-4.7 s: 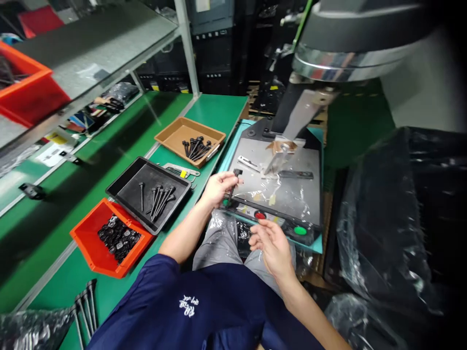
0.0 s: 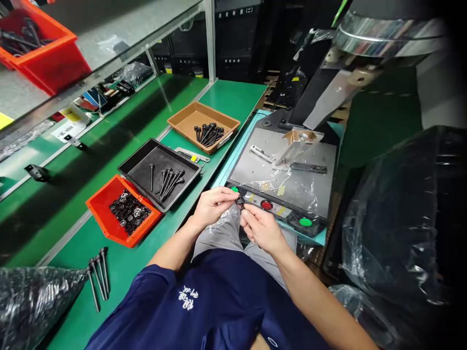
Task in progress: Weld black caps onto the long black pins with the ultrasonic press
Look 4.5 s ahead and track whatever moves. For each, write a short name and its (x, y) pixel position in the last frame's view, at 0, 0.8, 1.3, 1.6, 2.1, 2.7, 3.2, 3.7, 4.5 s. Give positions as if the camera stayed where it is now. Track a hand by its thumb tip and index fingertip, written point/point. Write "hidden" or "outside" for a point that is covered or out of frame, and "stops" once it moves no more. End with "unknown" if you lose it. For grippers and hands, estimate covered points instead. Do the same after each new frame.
long black pin: (242, 207) (249, 204) (260, 198) (267, 190) (290, 147) stops
small black cap: (239, 200) (250, 197) (265, 193) (275, 184) (301, 129) (304, 131) (302, 132) stops
clear plastic film sheet: (263, 211) (263, 211) (263, 211) (263, 211) (263, 211) (263, 211) (263, 211) (275, 191) (285, 170)
left hand: (235, 201)/(240, 200) (244, 200)/(251, 196) (270, 202)/(265, 191) (282, 187)/(272, 181) (306, 130)/(301, 125) (305, 133)/(301, 131) (305, 131)/(302, 132) (292, 140)/(291, 138) (294, 133)/(278, 139)
right hand: (240, 209)/(243, 220) (249, 204)/(249, 214) (266, 204)/(260, 206) (280, 197)/(276, 189) (312, 184)/(311, 182) (304, 183)/(310, 174) (314, 189)/(320, 183) (324, 189)/(328, 179) (336, 134)/(334, 141)

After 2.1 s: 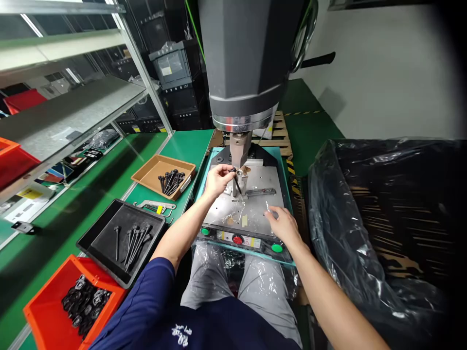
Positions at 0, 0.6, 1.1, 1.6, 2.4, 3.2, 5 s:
clear plastic film sheet: (241, 248) (241, 248) (241, 248) (245, 223) (242, 203) (249, 199) (239, 201)
left hand: (236, 173)/(232, 169) (239, 173)/(237, 172) (240, 171)/(239, 171) (229, 183)/(230, 180) (226, 179)/(218, 184) (226, 155)/(224, 157) (205, 234)/(198, 221)
right hand: (267, 212)/(267, 208) (263, 210)/(265, 201) (266, 218)/(272, 210) (267, 220)/(271, 208) (253, 175)/(259, 177) (260, 164)/(267, 170) (279, 251)/(289, 245)

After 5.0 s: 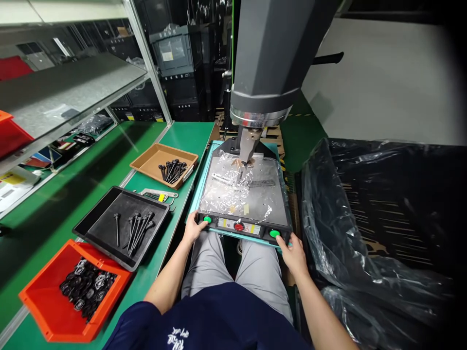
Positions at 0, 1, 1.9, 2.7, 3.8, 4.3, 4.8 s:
long black pin: (242, 172) (242, 172) (242, 172) (242, 172) (243, 168) (246, 166) (250, 203)
small black cap: (244, 164) (244, 164) (244, 164) (244, 164) (245, 161) (246, 160) (247, 193)
clear plastic film sheet: (241, 191) (241, 191) (242, 190) (238, 239) (238, 232) stops
left hand: (207, 221)/(200, 209) (204, 223)/(200, 211) (208, 196)/(205, 196) (196, 208)/(191, 212) (246, 164)/(246, 163) (249, 164)/(245, 162) (248, 200)/(242, 192)
right hand: (277, 236)/(284, 231) (279, 237)/(284, 232) (277, 188)/(282, 191) (286, 265)/(291, 265) (278, 255)/(281, 249) (292, 241)/(295, 236) (251, 218)/(244, 214)

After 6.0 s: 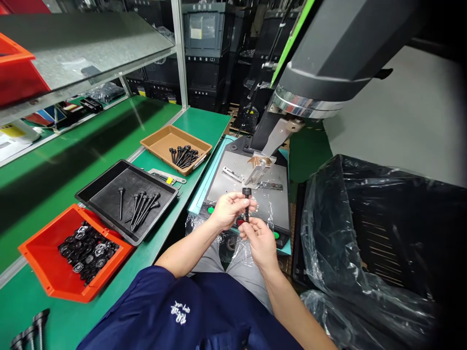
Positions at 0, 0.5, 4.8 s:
left hand: (252, 201)/(246, 199) (251, 198)/(251, 197) (103, 244)/(109, 237)

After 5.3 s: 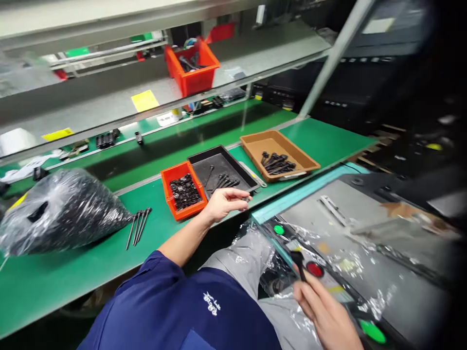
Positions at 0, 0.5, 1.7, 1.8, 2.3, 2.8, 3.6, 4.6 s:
long black pin: hidden (304, 255) (344, 264) (357, 261) (394, 223) (394, 219) (391, 220) (388, 220)
small black cap: (252, 193) (308, 239) (365, 257) (382, 254) (426, 216) (424, 213) (427, 215) (419, 212)
clear plastic film sheet: (303, 262) (303, 262) (303, 262) (303, 262) (303, 262) (303, 262) (303, 262) (314, 268)
left hand: (248, 205)/(247, 196) (311, 244)/(314, 236) (378, 265)/(372, 256) (396, 260)/(388, 252) (425, 218)/(425, 213) (431, 216)/(425, 214) (433, 218)/(424, 210) (317, 229)/(316, 230)

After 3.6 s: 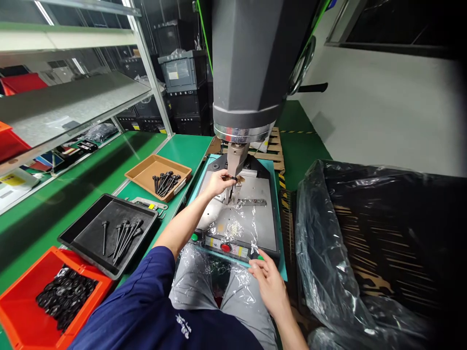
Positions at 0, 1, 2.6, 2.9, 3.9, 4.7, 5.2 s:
clear plastic film sheet: (223, 251) (227, 250) (232, 206) (226, 213) stops
left hand: (236, 182)/(233, 179) (212, 221)/(213, 222) (217, 168)/(212, 175) (182, 212)/(182, 206) (187, 236)/(179, 223) (189, 217)/(185, 205) (198, 202)/(193, 193)
right hand: (254, 261)/(257, 250) (247, 213)/(250, 208) (271, 160)/(270, 167) (281, 245)/(287, 241) unknown

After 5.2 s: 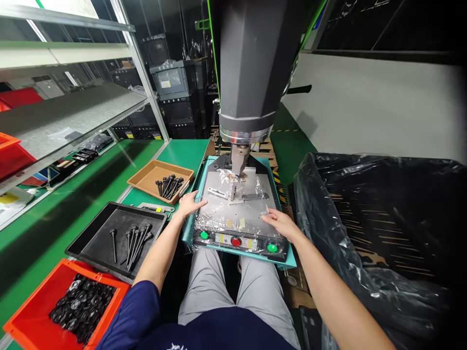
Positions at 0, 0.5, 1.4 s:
clear plastic film sheet: (235, 209) (237, 233) (232, 258)
left hand: (205, 202)/(199, 194) (205, 228)/(202, 224) (204, 236)/(199, 227)
right hand: (262, 217)/(263, 211) (280, 250)/(287, 257) (240, 179)/(237, 175)

